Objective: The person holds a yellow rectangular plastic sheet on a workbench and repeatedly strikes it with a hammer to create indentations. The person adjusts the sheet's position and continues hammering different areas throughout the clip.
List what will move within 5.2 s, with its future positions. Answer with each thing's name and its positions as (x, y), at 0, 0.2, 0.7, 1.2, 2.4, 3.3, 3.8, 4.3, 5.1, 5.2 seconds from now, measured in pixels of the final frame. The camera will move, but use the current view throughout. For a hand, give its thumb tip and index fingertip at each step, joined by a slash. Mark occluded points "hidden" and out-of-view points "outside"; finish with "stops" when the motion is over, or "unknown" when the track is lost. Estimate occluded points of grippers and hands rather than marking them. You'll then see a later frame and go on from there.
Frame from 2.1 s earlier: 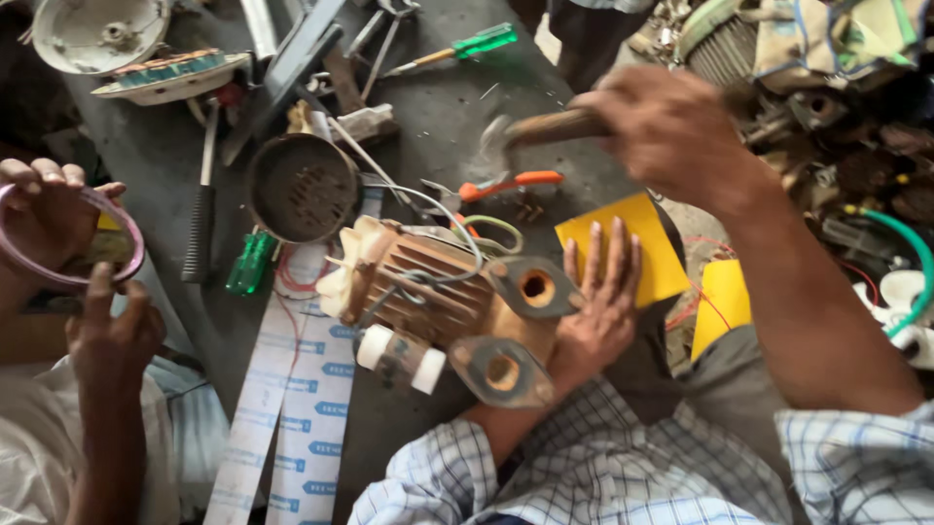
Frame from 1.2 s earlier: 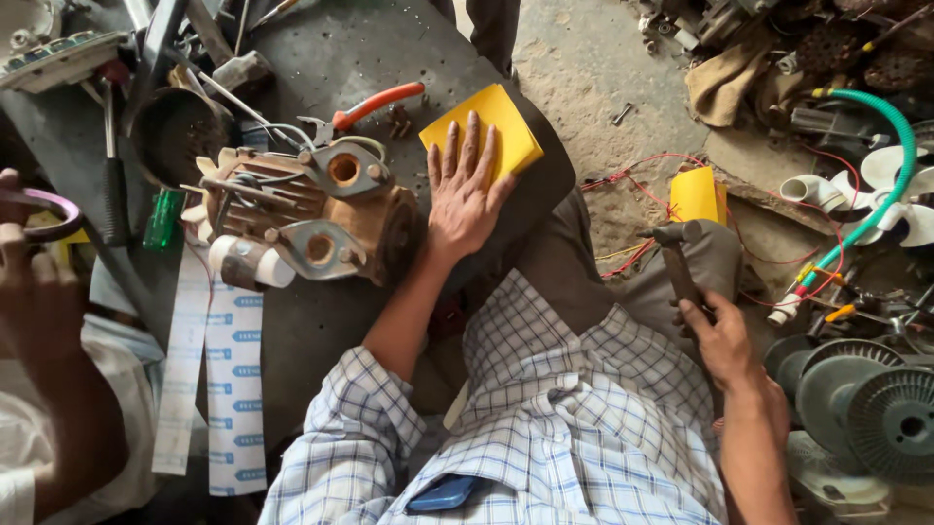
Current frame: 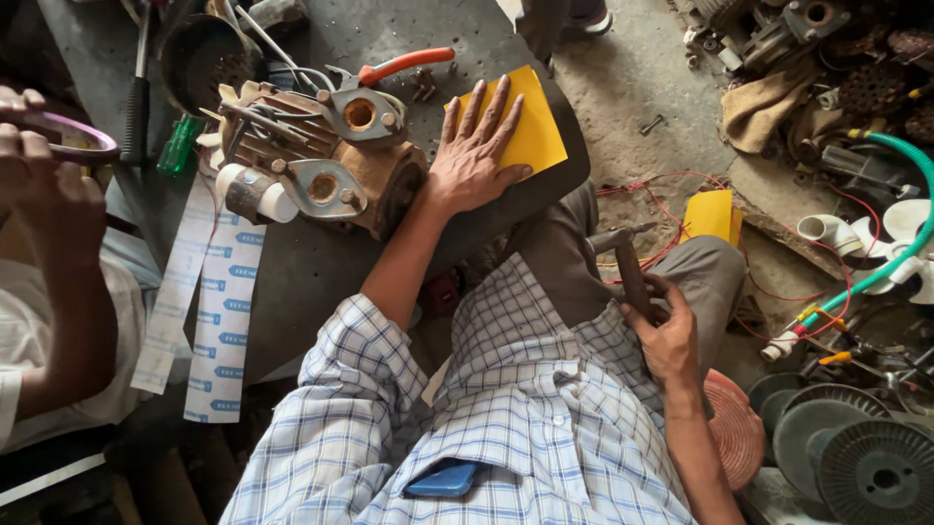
wooden-handled hammer: (630, 273) (629, 271) (634, 258) (583, 213) (451, 19) (517, 62) stops
left hand: (531, 171)/(518, 96) (534, 167)/(516, 93) (536, 174)/(508, 88) (522, 147)/(511, 87) (517, 172)/(498, 90) (506, 180)/(505, 82) (515, 151)/(502, 111) unknown
right hand: (624, 308)/(641, 278) (623, 307)/(639, 277) (621, 296)/(640, 268) (568, 235)/(583, 219) (458, 42)/outside (527, 169)/(511, 145) (523, 145)/(525, 133) (526, 171)/(520, 152) (521, 169)/(513, 154) (517, 170)/(513, 155)

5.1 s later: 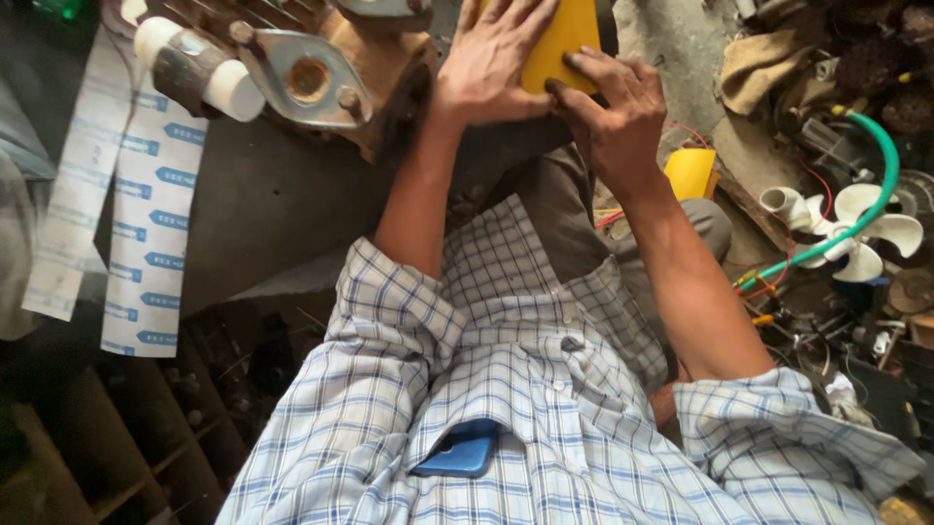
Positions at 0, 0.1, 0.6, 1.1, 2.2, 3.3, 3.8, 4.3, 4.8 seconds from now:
wooden-handled hammer: outside outside outside outside (582, 139) (598, 139) (593, 138) (585, 143) (585, 143)
left hand: (549, 99)/outside (554, 92)/outside (552, 93)/outside (560, 118)/outside (555, 126)/outside stops
right hand: (559, 103)/(555, 82) (555, 103)/(555, 83) (572, 17)/outside outside (576, 195)/(608, 139) (583, 194)/(618, 141) (577, 194)/(612, 140) (576, 199)/(609, 146) (579, 201)/(609, 150)

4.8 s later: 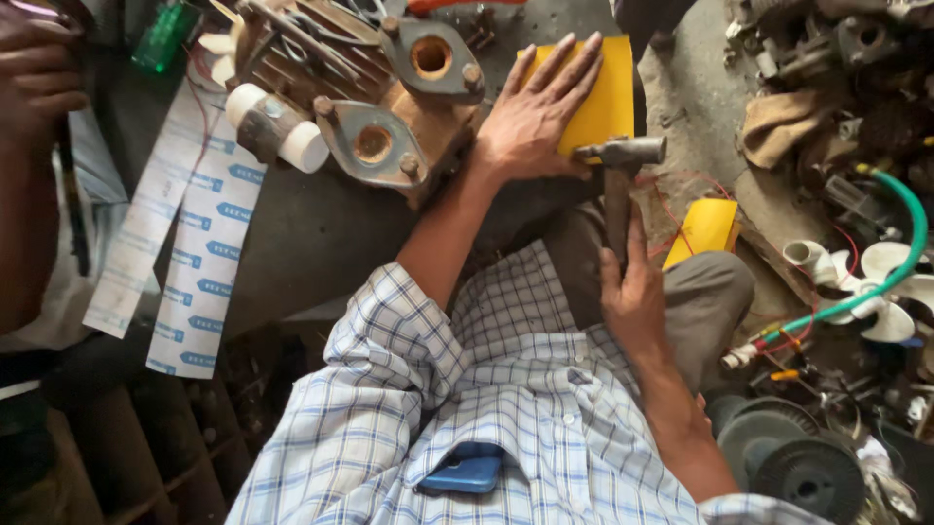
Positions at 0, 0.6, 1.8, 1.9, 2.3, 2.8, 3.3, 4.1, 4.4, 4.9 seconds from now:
yellow plastic sheet: (581, 99) (584, 102) (584, 101) (584, 104) (593, 112) (600, 118) (589, 103) (598, 100) (594, 99) (590, 95)
wooden-handled hammer: (617, 197) (623, 198) (659, 169) (677, 131) outside outside stops
small metal bolt: hidden hidden hidden hidden hidden hidden (641, 128) (599, 149) (600, 149) (593, 154)
left hand: (585, 179)/(601, 53) (584, 180)/(602, 55) (583, 181)/(603, 55) (584, 182)/(605, 56) (592, 184)/(602, 76) (601, 188)/(606, 93) (597, 185)/(613, 60) stops
right hand: (607, 250)/(639, 204) (609, 249)/(644, 204) (637, 230)/(676, 177) (656, 196)/(693, 136) outside (496, 27)/(494, 22) (609, 129)/(600, 108) (613, 147)/(597, 144) (603, 156)/(600, 138) (591, 158)/(595, 140)

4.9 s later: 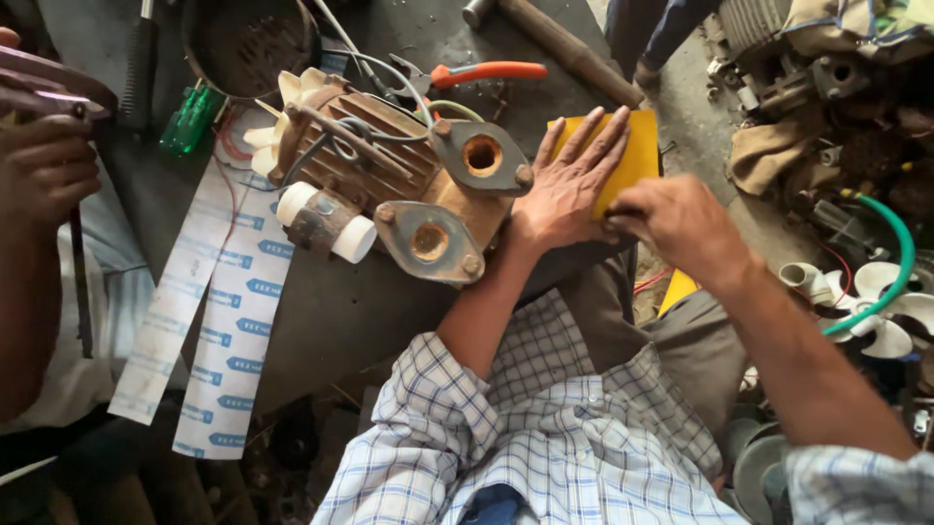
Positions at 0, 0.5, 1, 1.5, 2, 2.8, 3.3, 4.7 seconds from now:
yellow plastic sheet: (604, 163) (611, 170) (610, 177) (603, 188) (591, 196) (601, 208) stops
small metal bolt: (613, 222) (610, 228) (625, 200) hidden hidden hidden hidden hidden
left hand: (616, 242)/(625, 129) (607, 255)/(629, 138) (602, 260)/(632, 145) (617, 257)/(618, 150) (647, 233)/(629, 154) (621, 233)/(614, 163) (626, 229)/(625, 164) (617, 224)/(620, 159)
right hand: (611, 226)/(614, 209) (615, 227)/(610, 222) (609, 230)/(637, 190) (628, 205)/(626, 188) (621, 219)/(631, 194) (612, 256)/(624, 224) (582, 288)/(627, 228) (624, 262)/(645, 223)

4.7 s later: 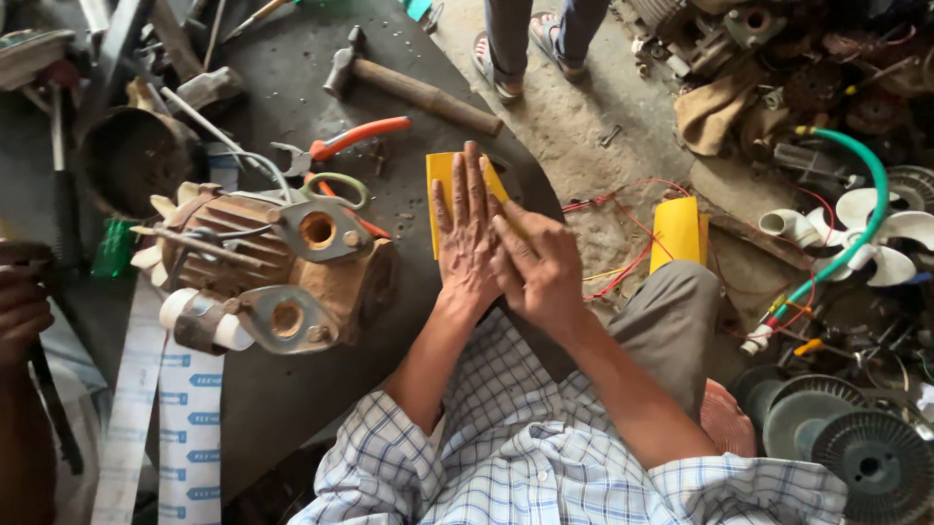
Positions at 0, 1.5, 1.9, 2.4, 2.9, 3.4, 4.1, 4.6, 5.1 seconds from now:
yellow plastic sheet: (471, 204) (475, 199) (474, 195) (478, 192) (473, 193) (480, 190) (475, 184) stops
wooden-handled hammer: (413, 93) (406, 74) (564, 76) (530, 154) (470, 234) (572, 232) (556, 226) (556, 224) (569, 221)
left hand: (504, 216)/(481, 159) (524, 217)/(488, 156) (529, 212)/(483, 146) (526, 209)/(488, 148) (511, 203)/(482, 148) (528, 207)/(490, 143) (525, 203)/(485, 136) (524, 202)/(480, 133) (522, 200)/(477, 132)
right hand: (496, 252)/(498, 213) (444, 98)/(436, 70) (529, 151)/(537, 129) (531, 208)/(532, 183) (513, 248)/(515, 232) (571, 274)/(578, 254) (557, 265)/(570, 238) (563, 263)/(574, 234) (567, 254)/(581, 223)

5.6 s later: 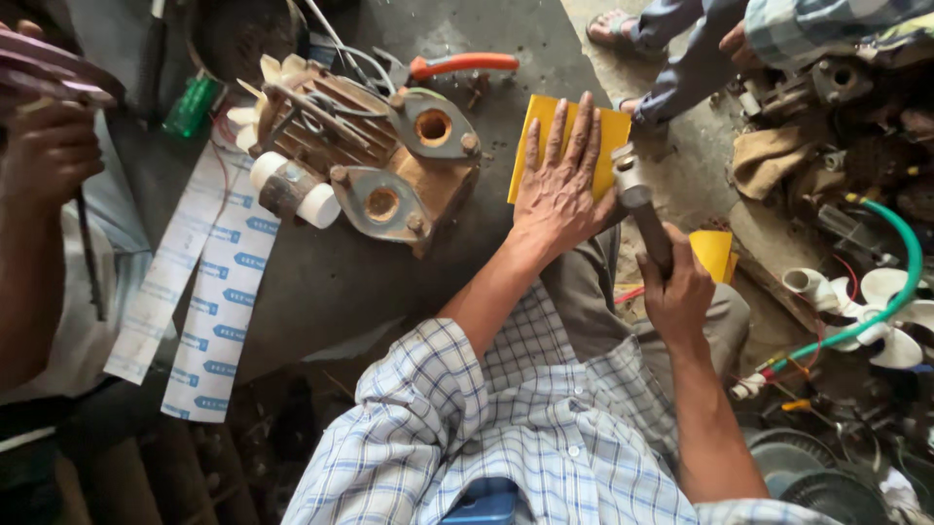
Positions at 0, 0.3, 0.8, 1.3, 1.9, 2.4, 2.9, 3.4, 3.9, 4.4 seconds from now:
wooden-handled hammer: (647, 219) (647, 214) (641, 219) (641, 216) (675, 197) (673, 149) (635, 217) (651, 216) stops
right hand: (637, 251)/(658, 226) (642, 250)/(664, 224) (640, 251)/(660, 225) (640, 252)/(659, 224) (645, 239)/(660, 228) (651, 198)/(651, 189) (635, 243)/(652, 216) stops

